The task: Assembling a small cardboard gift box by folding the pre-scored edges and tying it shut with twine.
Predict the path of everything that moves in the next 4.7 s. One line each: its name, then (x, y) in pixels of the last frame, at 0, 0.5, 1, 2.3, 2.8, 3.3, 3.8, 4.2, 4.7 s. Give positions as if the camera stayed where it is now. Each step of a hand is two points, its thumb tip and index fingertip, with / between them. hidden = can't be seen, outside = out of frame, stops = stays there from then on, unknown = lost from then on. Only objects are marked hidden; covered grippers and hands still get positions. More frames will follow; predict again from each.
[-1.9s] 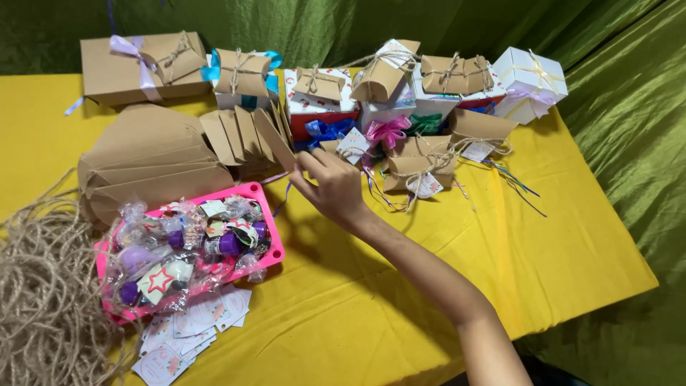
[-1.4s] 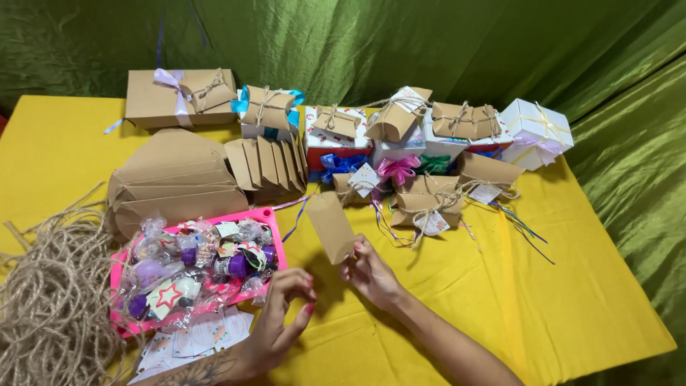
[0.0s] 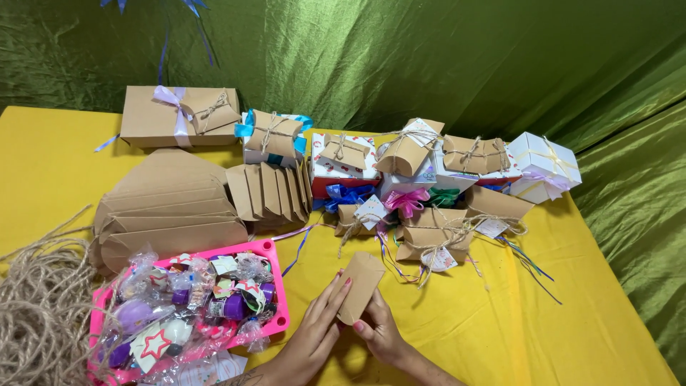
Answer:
small kraft cardboard pillow box: (359, 287) (330, 285) (332, 287) (346, 317) stops
left hand: (343, 326)/(349, 281) (327, 310)/(345, 315) (339, 317)/(339, 287) (350, 332)/(346, 289) (352, 335)/(345, 287) stops
right hand: (357, 321)/(343, 294) (336, 324)/(354, 280) (343, 320)/(356, 276) (352, 292)/(352, 281) (355, 299)/(350, 286) (353, 299)/(341, 282) (352, 300)/(342, 296) (353, 304)/(342, 300) (349, 302)/(357, 294)

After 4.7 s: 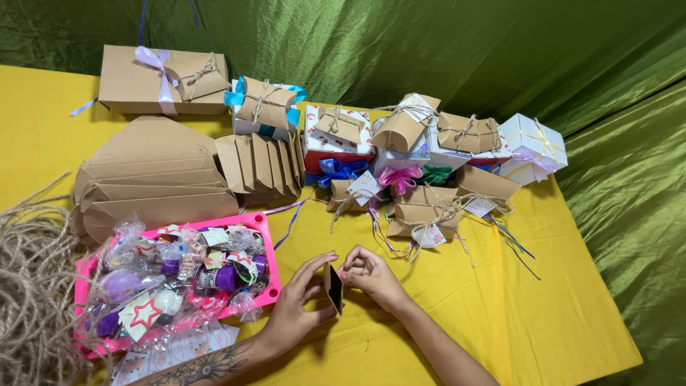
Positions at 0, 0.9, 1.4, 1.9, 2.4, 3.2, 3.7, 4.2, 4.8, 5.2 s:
small kraft cardboard pillow box: (333, 288) (327, 291) (324, 300) (323, 296) (333, 278) (333, 275) (319, 284) (318, 290) (315, 290) (322, 304)
left hand: (343, 308)/(336, 258) (332, 309)/(332, 264) (333, 308)/(337, 274) (332, 302)/(334, 275) (345, 308)/(331, 265) (346, 308)/(334, 278) (340, 295)/(338, 267) (329, 293)/(328, 261) (349, 310)/(333, 285) (351, 324)/(333, 300)
right hand: (339, 275)/(347, 268) (324, 312)/(325, 264) (327, 313)/(325, 269) (326, 313)/(323, 268) (342, 293)/(340, 260) (345, 293)/(340, 266) (346, 281)/(336, 265) (342, 279)/(340, 259) (342, 274)/(339, 261) (318, 261)/(313, 257)

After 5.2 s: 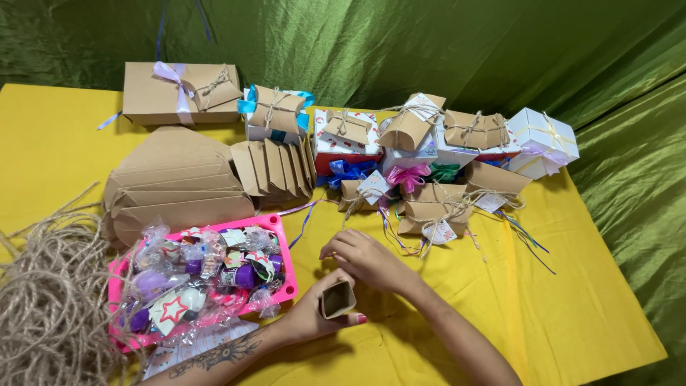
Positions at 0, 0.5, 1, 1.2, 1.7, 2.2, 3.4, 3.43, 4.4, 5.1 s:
small kraft cardboard pillow box: (338, 300) (336, 304) (333, 296) (334, 289) (334, 282) (334, 284) (335, 287) (334, 287) (336, 283) (330, 279)
small wrapped trinket on a white card: (262, 265) (262, 265) (274, 254) (308, 251) (346, 268) (342, 265) (342, 274) (341, 274) hidden hidden
left hand: (366, 318)/(348, 297) (360, 323)/(355, 293) (360, 321)/(346, 276) (355, 309)/(347, 267) (361, 303)/(348, 269) (359, 301)/(348, 267) (360, 305)/(350, 258) (360, 304)/(348, 255) (360, 304)/(345, 273) (351, 299)/(345, 264)
right hand: (333, 260)/(328, 255) (277, 272)/(267, 251) (284, 262)/(292, 248) (319, 257)/(327, 247) (358, 265)/(354, 258) (358, 258)/(347, 249) (350, 263)/(339, 270) (352, 265)/(336, 270) (330, 238)/(329, 237) (353, 286)/(344, 270)

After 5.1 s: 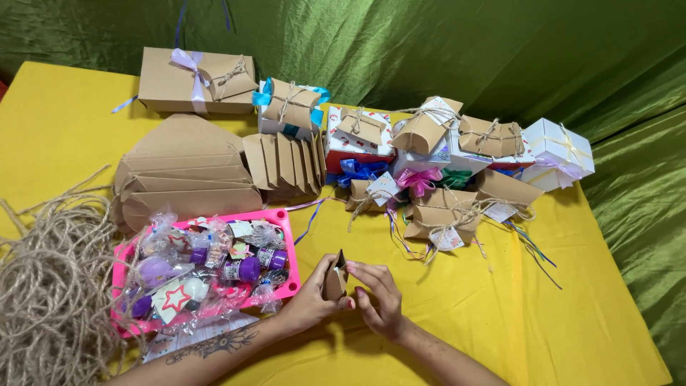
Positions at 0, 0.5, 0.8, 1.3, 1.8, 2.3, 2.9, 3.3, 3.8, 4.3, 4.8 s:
small kraft cardboard pillow box: (336, 279) (344, 275) (342, 278) (342, 272) (344, 271) (343, 272) (342, 271) (343, 271) (353, 274) (351, 271) (350, 281)
left hand: (355, 301)/(350, 265) (353, 288)/(359, 257) (353, 286)/(359, 261) (351, 282)/(357, 279) (352, 285)/(360, 260) (351, 284)/(359, 262) (352, 284)/(359, 260) (352, 284)/(360, 263) (345, 272)/(351, 247) (351, 280)/(338, 237) (345, 275)/(348, 247)
right hand: (358, 288)/(350, 271) (349, 286)/(351, 266) (347, 287)/(352, 271) (348, 284)/(347, 266) (350, 283)/(343, 272) (351, 281)/(349, 265) (352, 280)/(346, 268) (351, 280)/(348, 265) (372, 276)/(366, 241) (368, 259)/(361, 232) (366, 265)/(359, 254)

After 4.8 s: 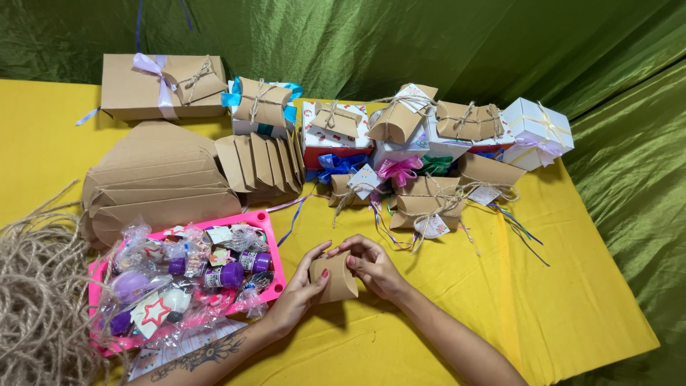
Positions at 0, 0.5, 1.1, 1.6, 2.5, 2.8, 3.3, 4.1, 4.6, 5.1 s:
small kraft cardboard pillow box: (333, 278) (331, 279) (332, 275) (333, 276) (342, 268) (341, 267) (343, 264) (345, 270) stops
right hand: (348, 260)/(341, 250) (350, 275)/(332, 252) (349, 270)/(330, 246) (347, 270)/(330, 250) (350, 249)/(333, 231) (344, 246)/(330, 235) (347, 244)/(333, 238) (349, 248)/(340, 245) stops

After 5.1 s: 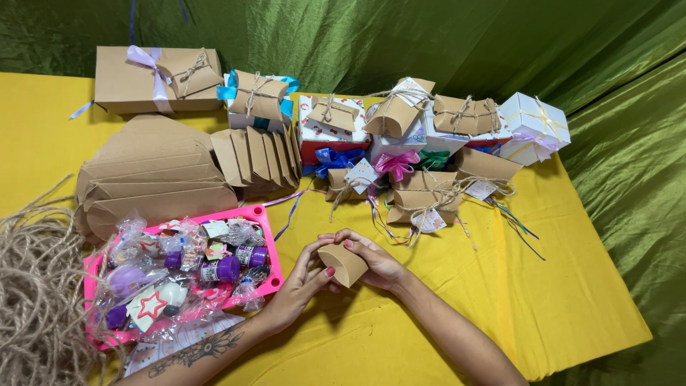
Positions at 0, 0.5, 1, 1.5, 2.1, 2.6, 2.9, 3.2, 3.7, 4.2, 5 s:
small kraft cardboard pillow box: (343, 264) (344, 267) (343, 261) (335, 267) (341, 270) (351, 279) stops
length of jute twine: hidden hidden hidden hidden hidden (324, 310) (371, 342) (462, 302) (436, 293) (421, 318) (348, 263)
left hand: (331, 270)/(334, 243) (334, 275)/(332, 248) (342, 302)/(337, 264) (202, 266)/(216, 237) (138, 308)/(200, 272) (400, 233)/(415, 230) (430, 183)/(450, 180) (324, 174)/(334, 167) (319, 335)/(318, 264) (352, 336)/(395, 304) (310, 283)/(303, 290)
right hand: (345, 243)/(337, 242) (344, 243)/(333, 243) (341, 244)/(343, 242) (336, 261)/(336, 255) (345, 262)/(341, 255) (417, 249)/(406, 260) outside/(349, 384) (485, 264)/(472, 283) (479, 251)/(457, 249) (453, 339)/(434, 311) (389, 259)/(381, 251)

